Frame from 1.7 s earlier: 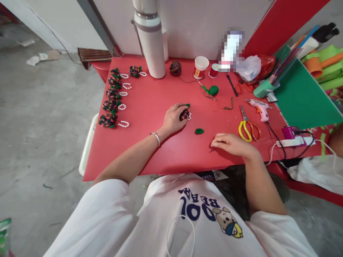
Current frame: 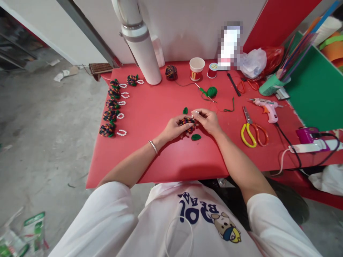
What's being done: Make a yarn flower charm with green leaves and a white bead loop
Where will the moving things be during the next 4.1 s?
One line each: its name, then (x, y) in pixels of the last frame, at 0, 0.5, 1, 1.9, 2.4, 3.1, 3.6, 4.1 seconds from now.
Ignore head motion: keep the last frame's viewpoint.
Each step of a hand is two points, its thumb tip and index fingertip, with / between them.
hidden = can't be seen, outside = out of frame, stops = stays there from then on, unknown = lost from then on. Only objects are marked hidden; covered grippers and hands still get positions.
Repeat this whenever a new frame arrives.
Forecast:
multicolored yarn flower with white bead loop: (188, 124) (188, 125) (187, 122) (186, 121) (186, 118) (190, 122) (187, 116) (187, 115)
left hand: (196, 124)/(193, 120) (195, 123)/(193, 124) (190, 118)/(189, 116) (187, 114)/(187, 117) (187, 114)/(189, 111) (194, 118)/(193, 118) (188, 111)/(188, 112) (188, 115)/(187, 112)
right hand: (192, 113)/(191, 115) (192, 112)/(192, 111) (196, 108)/(194, 112) (191, 113)/(190, 116) (191, 118)/(189, 121) (191, 112)/(188, 114) (192, 115)/(191, 118) (193, 144)/(191, 137)

